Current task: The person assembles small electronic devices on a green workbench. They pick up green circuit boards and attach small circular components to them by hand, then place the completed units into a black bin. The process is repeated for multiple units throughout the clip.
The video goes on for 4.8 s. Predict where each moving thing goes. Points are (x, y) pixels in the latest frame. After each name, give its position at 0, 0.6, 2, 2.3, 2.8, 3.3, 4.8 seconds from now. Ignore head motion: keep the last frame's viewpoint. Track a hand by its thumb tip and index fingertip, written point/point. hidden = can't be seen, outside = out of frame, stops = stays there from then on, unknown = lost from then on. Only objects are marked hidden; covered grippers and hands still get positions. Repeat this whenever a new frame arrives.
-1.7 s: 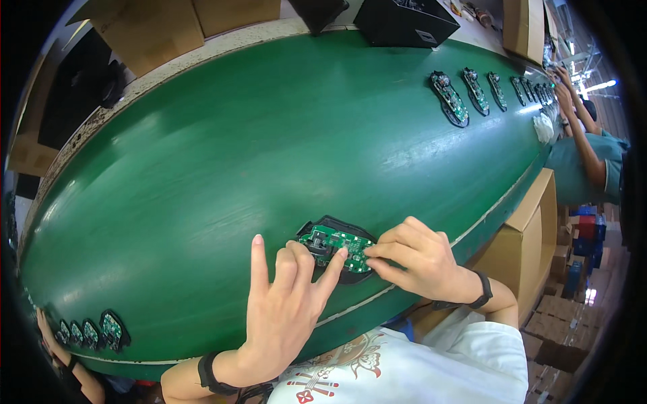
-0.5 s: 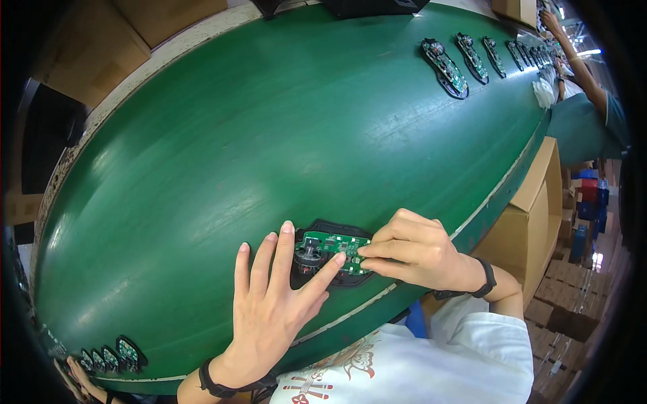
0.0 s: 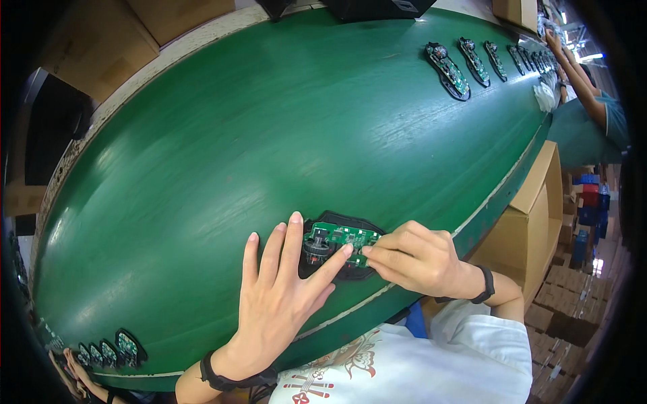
black mouse base with green circuit board: (342, 244) (348, 238) (361, 232) (362, 226) (382, 89) (428, 67) (428, 67)
right hand: (374, 257)/(370, 250) (376, 244)/(384, 244) (385, 262)/(380, 211) (382, 258)/(379, 210) (368, 121)/(400, 102) (297, 225)/(291, 170) (261, 251)/(286, 241)

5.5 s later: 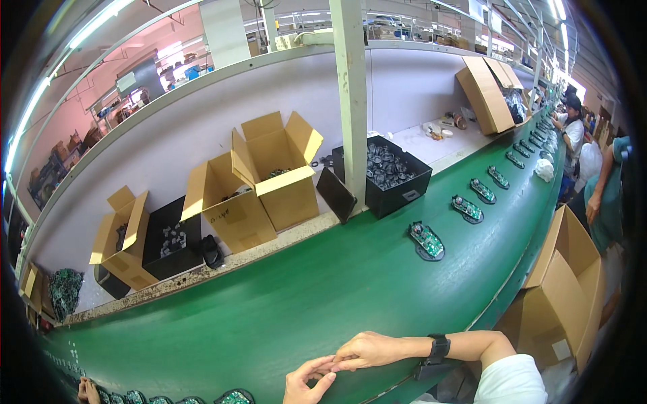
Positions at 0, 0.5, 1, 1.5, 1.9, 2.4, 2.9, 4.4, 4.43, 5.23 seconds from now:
black mouse base with green circuit board: (236, 398) (236, 398) (236, 398) (236, 398) (236, 398) (236, 398) (236, 398) (236, 398) (236, 398) (270, 392)
left hand: (335, 374)/(331, 355) (337, 371)/(333, 353) (339, 367)/(339, 348) (331, 367)/(330, 348) (328, 371)/(327, 355) (320, 371)/(320, 355) (314, 367)/(314, 352) (311, 363)/(308, 348) (312, 365)/(307, 348) (276, 390)/(261, 367)
right hand: (333, 370)/(338, 366) (337, 369)/(347, 364) (343, 365)/(343, 362) (336, 364)/(340, 360) (332, 375)/(335, 368) (331, 369)/(341, 363) (378, 183)/(383, 177) (380, 155)/(380, 159) (381, 154)/(380, 159) (350, 337)/(333, 310)

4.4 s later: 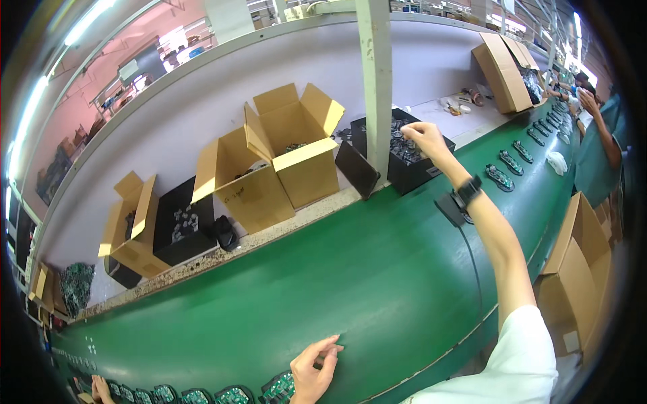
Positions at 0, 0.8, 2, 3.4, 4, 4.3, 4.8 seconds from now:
black mouse base with green circuit board: (280, 388) (289, 383) (366, 339) (385, 339) stops
small round scroll wheel: hidden (371, 311) (377, 316) (366, 329) (371, 328) (366, 332) (365, 332)
small round scroll wheel: hidden (383, 292) hidden (406, 291) stops
left hand: (338, 353)/(333, 335) (300, 381)/(284, 358) (361, 369)/(367, 338) (375, 360)/(385, 339) (377, 362)/(391, 336) (368, 361)/(385, 336) (359, 363)/(383, 339)
right hand: (402, 128)/(401, 134) (378, 321)/(360, 293) (388, 323)/(375, 307) (396, 334)/(375, 321) (401, 331)/(377, 318) (407, 328)/(392, 317) (405, 341)/(402, 335)

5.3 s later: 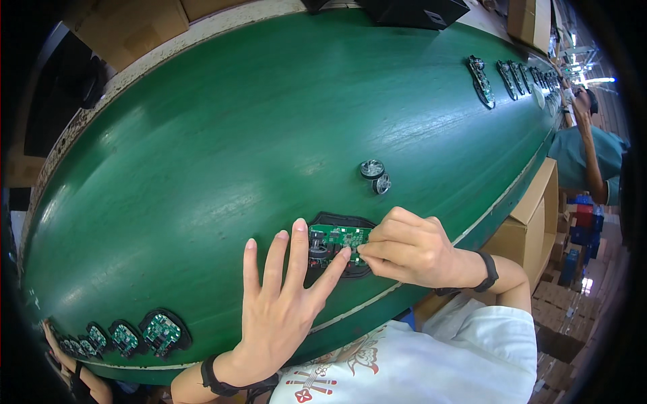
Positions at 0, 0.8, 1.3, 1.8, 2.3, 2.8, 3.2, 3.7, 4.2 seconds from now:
black mouse base with green circuit board: (342, 244) (351, 238) (354, 239) (340, 96) (379, 78) stops
black mouse base with green circuit board: (164, 331) (164, 331) (164, 331) (180, 313) (195, 307) (197, 299) (299, 255) (314, 250) (317, 252)
small round scroll wheel: (318, 251) (327, 242) (326, 242) (322, 78) (363, 54) stops
small round scroll wheel: (372, 169) (372, 169) (372, 169) (380, 158) (389, 147) (352, 185) (360, 183) (309, 233) (304, 232)
left hand: (310, 282)/(344, 248) (311, 279)/(348, 247) (307, 286)/(338, 238) (184, 338)/(153, 290) (205, 331)/(194, 290) (194, 338)/(176, 295) (291, 281)/(318, 256) (292, 299)/(311, 262) (296, 294)/(314, 256)
right hand: (369, 253)/(365, 248) (374, 253)/(373, 244) (383, 263)/(375, 239) (345, 146)/(359, 124) (384, 175)/(392, 139) (360, 197)/(353, 178) (370, 197)/(354, 179) (325, 239)/(295, 223) (319, 247)/(291, 217)

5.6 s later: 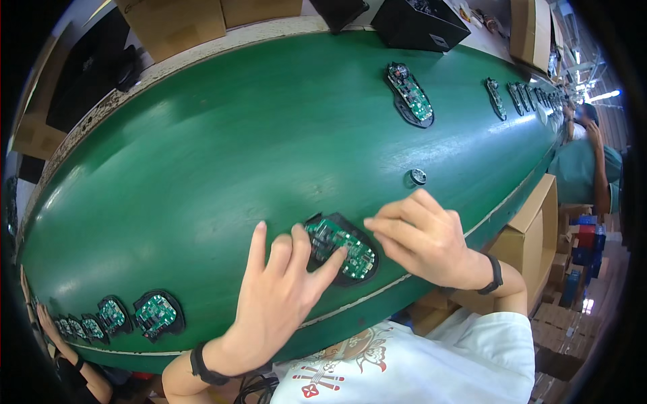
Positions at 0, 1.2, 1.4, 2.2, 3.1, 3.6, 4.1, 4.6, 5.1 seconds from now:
black mouse base with green circuit board: (342, 248) (355, 185) (373, 136) (393, 123) stops
black mouse base with green circuit board: (158, 314) (158, 314) (163, 303) (271, 242) (318, 232) (320, 228) (325, 228) (320, 226) (323, 222)
small round scroll wheel: (322, 242) (338, 169) (366, 112) (383, 100) stops
small round scroll wheel: (418, 177) (418, 177) (421, 176) (434, 175) (321, 217) (313, 214) (318, 215) hidden hidden
left hand: (313, 278)/(342, 248) (239, 281)/(242, 220) (179, 302)/(158, 256) (262, 274)/(292, 240) (298, 266)/(317, 233) (303, 263)/(320, 232) stops
right hand: (383, 236)/(374, 224) (370, 226)/(369, 202) (377, 174)/(382, 150) (437, 185)/(428, 166) (318, 231)/(324, 204) (326, 226)/(319, 194) (340, 220)/(317, 193) (333, 218)/(321, 197) (341, 226)/(322, 199)

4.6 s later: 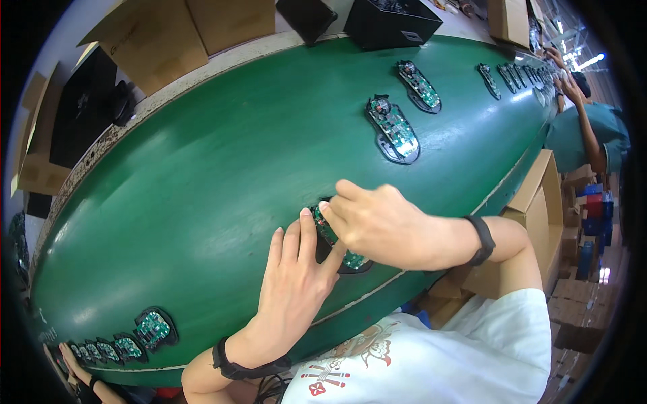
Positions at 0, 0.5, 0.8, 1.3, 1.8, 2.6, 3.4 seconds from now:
black mouse base with green circuit board: (393, 129) (393, 129) (393, 129) (393, 129) (393, 129) (393, 129) (385, 84)
black mouse base with green circuit board: (339, 237) (341, 232) (343, 230) (333, 238) (340, 236) (348, 124) (361, 118)
black mouse base with green circuit board: (155, 328) (155, 328) (155, 328) (155, 328) (155, 328) (170, 300) (215, 265)
small round scroll wheel: (381, 107) (381, 107) (381, 107) (381, 107) (381, 107) (381, 107) (375, 72)
small round scroll wheel: hidden hidden hidden (310, 245) (317, 239) (338, 105) (348, 100)
left hand: (328, 273)/(340, 237) (327, 274)/(339, 240) (325, 270)/(340, 237) (297, 270)/(336, 242) (313, 267)/(342, 235) (196, 300)/(168, 273) (260, 275)/(265, 245)
right hand: (350, 229)/(336, 210) (359, 235)/(338, 213) (361, 232)/(337, 206) (367, 246)/(365, 238) (367, 248)/(362, 238) (353, 149)/(358, 138) (393, 114)/(388, 86)

